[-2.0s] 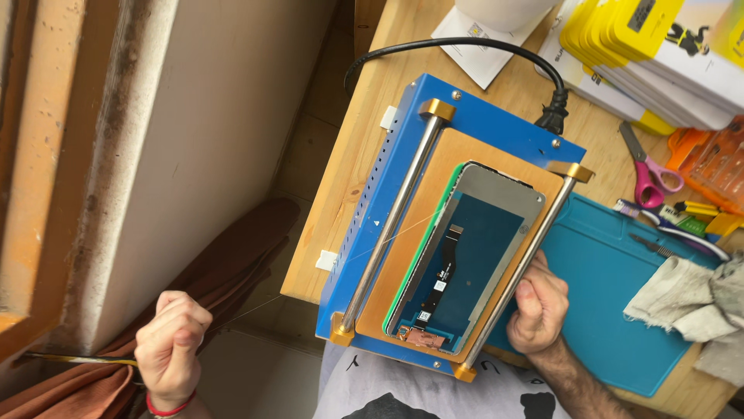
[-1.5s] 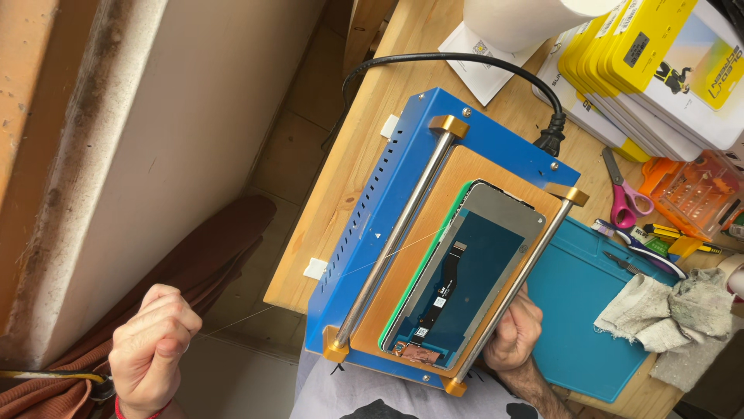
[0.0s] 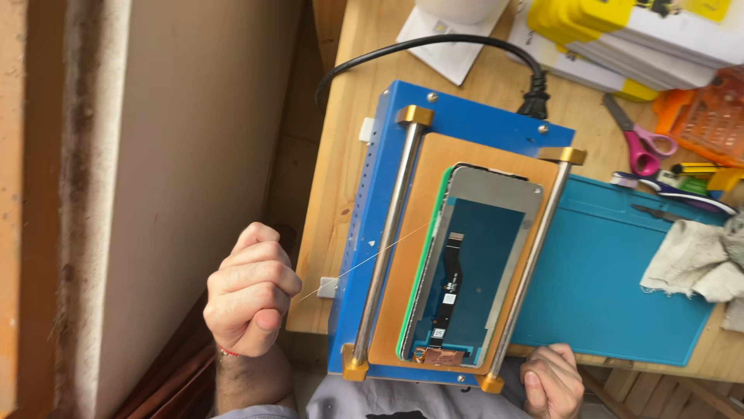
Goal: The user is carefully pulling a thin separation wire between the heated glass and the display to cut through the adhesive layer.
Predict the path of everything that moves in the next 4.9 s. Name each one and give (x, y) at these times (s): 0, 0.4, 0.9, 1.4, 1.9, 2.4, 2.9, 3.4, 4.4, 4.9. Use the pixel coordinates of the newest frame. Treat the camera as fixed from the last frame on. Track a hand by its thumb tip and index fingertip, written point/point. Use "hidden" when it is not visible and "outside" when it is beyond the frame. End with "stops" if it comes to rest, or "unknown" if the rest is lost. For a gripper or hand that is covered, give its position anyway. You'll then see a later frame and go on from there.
thin separation wire: (402, 237) (413, 234) (428, 234) (433, 241) (432, 245) (436, 251) (438, 254) (435, 253) (380, 254) (374, 246)
left hand: (272, 321)/(272, 316) (317, 311)/(294, 303) (347, 282)/(307, 286) (349, 276)/(320, 287) (334, 293)/(307, 298) (312, 321)/(300, 324) (296, 338)/(284, 339) (269, 349)/(268, 352) (214, 355)/(227, 352) unknown
right hand: (534, 369)/(526, 388) (541, 375)/(530, 392) (534, 371)/(528, 394) (542, 367)/(533, 382) (585, 343)/(561, 359) (580, 299)/(560, 319) (571, 286)/(567, 316) (585, 278)/(567, 298) (563, 246)/(546, 271) (568, 236)/(546, 264)

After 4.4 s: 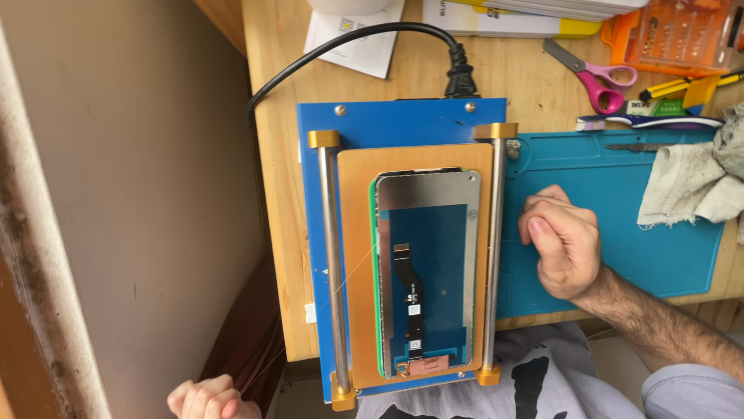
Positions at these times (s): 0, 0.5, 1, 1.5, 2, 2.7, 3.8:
thin separation wire: (356, 268) (337, 269) (318, 282) (310, 286) (310, 280) (321, 278) (397, 251)
right hand: (536, 217)/(527, 244) (535, 208)/(523, 239) (524, 188)/(518, 210) (508, 227)/(512, 244) (510, 269)/(517, 287) (512, 303)/(510, 319) (525, 332)/(527, 344)

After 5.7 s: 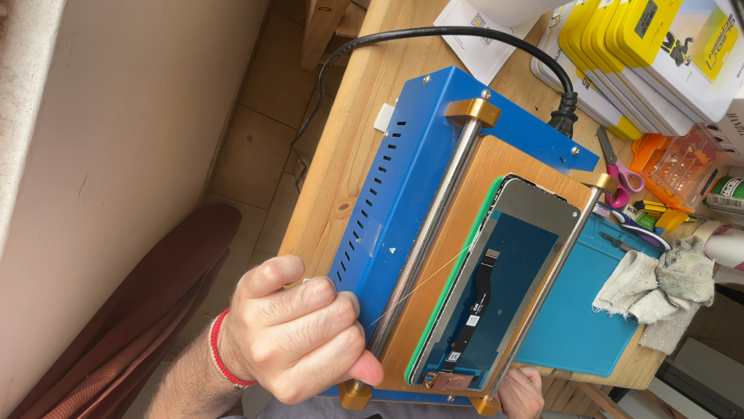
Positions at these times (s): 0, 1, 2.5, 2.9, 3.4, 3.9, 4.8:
thin separation wire: (439, 270) (438, 258) (438, 271) (439, 274) (439, 289) (439, 282) (417, 283)
left hand: (381, 373)/(321, 350) (349, 335)/(300, 321) (224, 362)/(220, 357) (159, 383)/(179, 390) (190, 387)/outside (238, 387)/(226, 384) (230, 407)/(221, 398)
right hand: (504, 376)/(496, 404) (545, 364)/(521, 372) (539, 298)/(523, 318) (534, 299)/(513, 312) (526, 308)/(510, 314) (529, 306)/(508, 313) (576, 280)/(553, 294)

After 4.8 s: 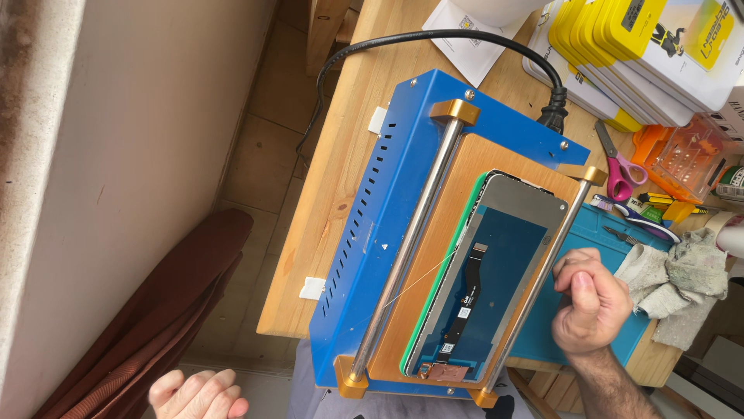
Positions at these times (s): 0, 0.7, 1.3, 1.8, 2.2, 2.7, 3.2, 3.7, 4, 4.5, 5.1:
thin separation wire: (418, 280) (415, 274) (379, 287) (343, 284) (343, 274) (351, 267) (350, 259) (354, 260) (347, 258) (344, 252) (347, 261)
left hand: (238, 402)/(231, 394) (206, 414)/(193, 403) (170, 397)/(173, 394) (170, 387)/(174, 383) (191, 381)/(197, 372) (242, 366)/(240, 359) (250, 348)/(244, 341) (305, 343)/(277, 329) (333, 339)/(294, 339) (345, 297)/(309, 313) (318, 307)/(292, 323)
right hand: (580, 274)/(558, 289) (570, 268)/(547, 278) (544, 281)/(541, 301) (540, 305)/(526, 322) (530, 318)/(517, 331) (502, 348)/(490, 357) (483, 375)/(477, 379) (490, 398)/(482, 398) (500, 404)/outside (493, 407)/outside (515, 387)/(524, 411)

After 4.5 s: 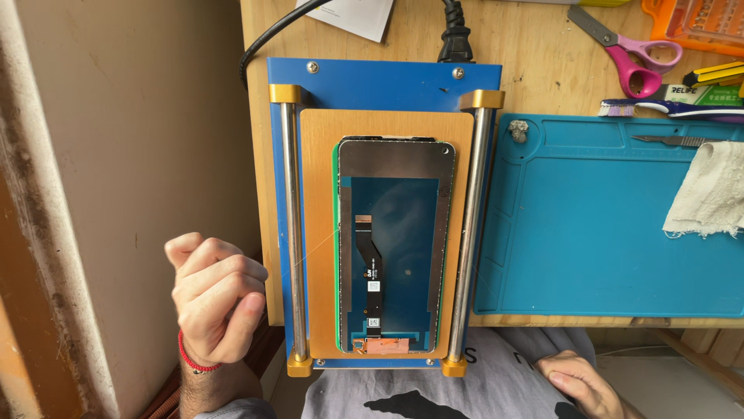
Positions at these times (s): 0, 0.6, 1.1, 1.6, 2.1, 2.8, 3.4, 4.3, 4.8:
thin separation wire: (321, 242) (323, 249) (323, 255) (325, 256) (324, 263) (325, 264) (323, 270) (313, 253) (306, 263)
left hand: (253, 290)/(247, 308) (253, 301)/(250, 317) (248, 316)/(252, 335) (236, 332)/(242, 355) (227, 348)/(233, 371) (207, 362)/(215, 384) (203, 381)/(212, 403) (207, 355)/(219, 366) (203, 305)/(206, 323)
right hand: (552, 371)/(574, 383) (568, 347)/(587, 373) (593, 315)/(607, 348) (588, 259)/(592, 294) (584, 231)/(588, 266) (563, 194)/(572, 235) (554, 166)/(560, 206) (521, 219)/(513, 246) (526, 228)/(518, 254)

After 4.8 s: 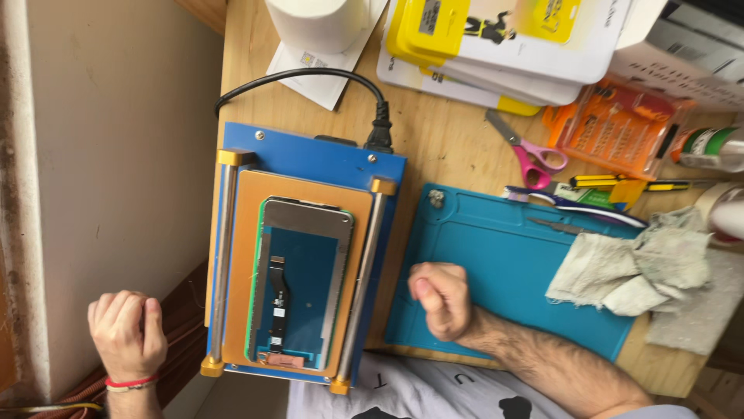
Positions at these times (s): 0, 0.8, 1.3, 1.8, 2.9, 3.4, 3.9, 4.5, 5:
thin separation wire: (244, 277) (248, 266) (254, 282) (260, 280) (264, 262) (276, 261) (278, 271) stops
left hand: (148, 298)/(149, 314) (129, 303)/(148, 314) (88, 334)/(103, 346) (95, 330)/(104, 340) (155, 288)/(156, 299) (160, 290)/(161, 296) (172, 288)/(162, 300) (187, 279)/(173, 289) (188, 283)/(180, 292)
right hand: (421, 281)/(417, 299) (400, 305)/(397, 321) (403, 312)/(403, 335) (406, 332)/(411, 356) (427, 380)/(430, 401) (437, 382)/(441, 402) (441, 382)/(447, 400) (443, 381)/(448, 399) (448, 378)/(451, 399)

